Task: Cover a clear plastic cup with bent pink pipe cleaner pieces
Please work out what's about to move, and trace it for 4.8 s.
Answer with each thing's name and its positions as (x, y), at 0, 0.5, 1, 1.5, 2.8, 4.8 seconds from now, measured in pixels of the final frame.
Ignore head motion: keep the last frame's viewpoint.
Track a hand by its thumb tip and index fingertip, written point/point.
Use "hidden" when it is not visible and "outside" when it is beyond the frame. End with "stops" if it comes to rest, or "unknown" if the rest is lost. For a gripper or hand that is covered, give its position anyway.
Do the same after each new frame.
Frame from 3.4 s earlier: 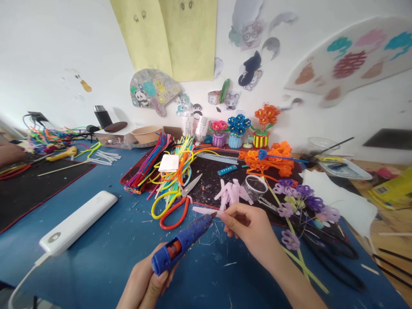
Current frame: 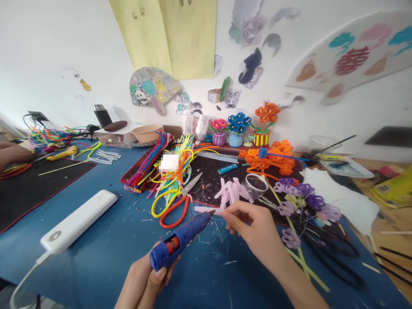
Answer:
bent pink pipe cleaner piece: (209, 209) (209, 209) (211, 209) (212, 207) (211, 208) (220, 199)
left hand: (167, 253)/(177, 263) (171, 252)/(179, 264) (164, 254)/(174, 264) (161, 251)/(169, 265) (168, 261)/(179, 270) unknown
right hand: (221, 211)/(226, 225) (222, 211)/(228, 225) (223, 211)/(228, 224) (226, 209)/(231, 223) (224, 210)/(230, 224) (236, 203)/(237, 216)

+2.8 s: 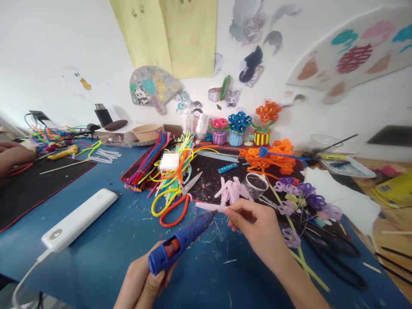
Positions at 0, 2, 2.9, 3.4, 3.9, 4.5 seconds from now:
blue hot glue gun: (181, 239) hidden hidden (168, 292) stops
bent pink pipe cleaner piece: (210, 207) (219, 198) (302, 212) (305, 198) (296, 199) (273, 192)
small clear plastic cup: (257, 185) hidden (269, 181) (300, 164) (299, 175) (286, 185)
right hand: (224, 209)/(229, 223) (235, 202)/(237, 215) (324, 222)/(322, 241) (329, 210)/(323, 232) (314, 210)/(303, 226) (287, 204)/(277, 216)

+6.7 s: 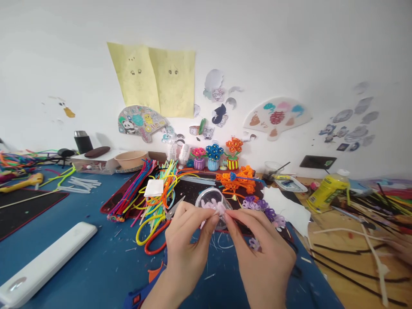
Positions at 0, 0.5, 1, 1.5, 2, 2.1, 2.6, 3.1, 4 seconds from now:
bent pink pipe cleaner piece: (221, 210) (225, 228) (221, 230) (220, 228) stops
small clear plastic cup: (212, 209) (219, 225) (216, 227) stops
left hand: (214, 219)/(217, 221) (216, 211)/(217, 218) stops
right hand: (235, 218)/(228, 217) (222, 202)/(217, 199) (214, 217)/(210, 203) (219, 233)/(210, 197) (213, 248)/(207, 200) (215, 257)/(207, 201) (215, 239)/(208, 204) (214, 252)/(209, 203) (217, 259)/(211, 205)

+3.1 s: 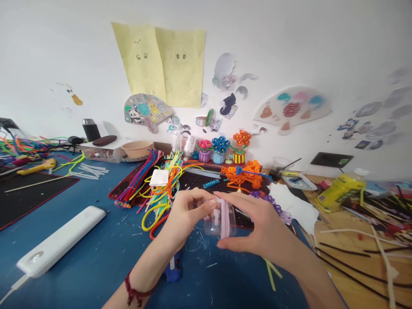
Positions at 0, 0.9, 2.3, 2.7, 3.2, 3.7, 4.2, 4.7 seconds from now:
bent pink pipe cleaner piece: (225, 219) (225, 220) (229, 212) (225, 212) (223, 208) (225, 200) stops
small clear plastic cup: (220, 218) (221, 218) (226, 210) (223, 209) (223, 206) (226, 199) stops
left hand: (220, 202)/(219, 209) (221, 203)/(218, 211) (216, 219)/(225, 210) (214, 219)/(224, 212) (211, 215)/(221, 213) (216, 216)/(220, 216) (217, 211)/(220, 213) (217, 212)/(220, 216)
right hand: (219, 244)/(215, 194) (222, 250)/(217, 197) (235, 219)/(228, 189) (233, 217)/(224, 190) (230, 213)/(224, 188) (225, 212)/(231, 185) stops

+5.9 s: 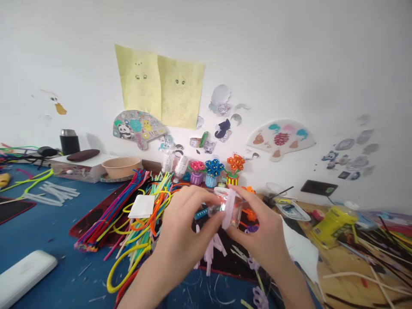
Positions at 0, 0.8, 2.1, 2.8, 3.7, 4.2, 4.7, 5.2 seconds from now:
bent pink pipe cleaner piece: (229, 209) (235, 202) (230, 215) (229, 222) (229, 206) (226, 198) stops
small clear plastic cup: (228, 207) (234, 202) (226, 214) (226, 220) (226, 201) (222, 195) stops
left hand: (216, 209)/(217, 205) (225, 215)/(232, 213) (234, 236)/(232, 194) (227, 233)/(232, 201) (215, 210)/(217, 198) (216, 208)/(222, 209) stops
right hand: (227, 217)/(229, 189) (235, 210)/(238, 189) (233, 228)/(237, 182) (234, 231)/(234, 185) (226, 216)/(230, 184) (223, 213)/(224, 185) stops

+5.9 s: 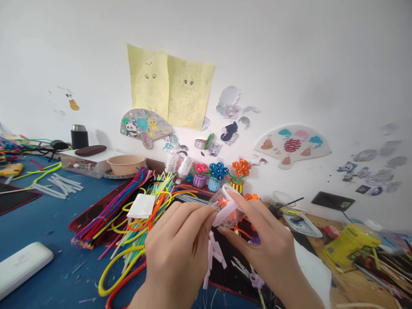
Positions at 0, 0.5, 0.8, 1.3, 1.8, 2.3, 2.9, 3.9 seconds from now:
bent pink pipe cleaner piece: (225, 213) (229, 231) (235, 257) (224, 289) (227, 252) (218, 262) (222, 273) (224, 263)
small clear plastic cup: (227, 207) (223, 225) (226, 254) (229, 288) (227, 247) (221, 258) (226, 268) (225, 258)
left hand: (210, 215)/(218, 218) (213, 215)/(219, 203) (215, 232)/(220, 229) (220, 297)/(222, 299) outside (209, 262)/(212, 257) (221, 261)/(225, 263) (212, 256)/(220, 244)
right hand: (225, 226)/(230, 193) (230, 248)/(229, 192) (226, 276)/(226, 210) (222, 308)/(227, 241) (227, 268)/(226, 242) (223, 279)/(215, 235) (224, 286)/(228, 263) (222, 280)/(230, 250)

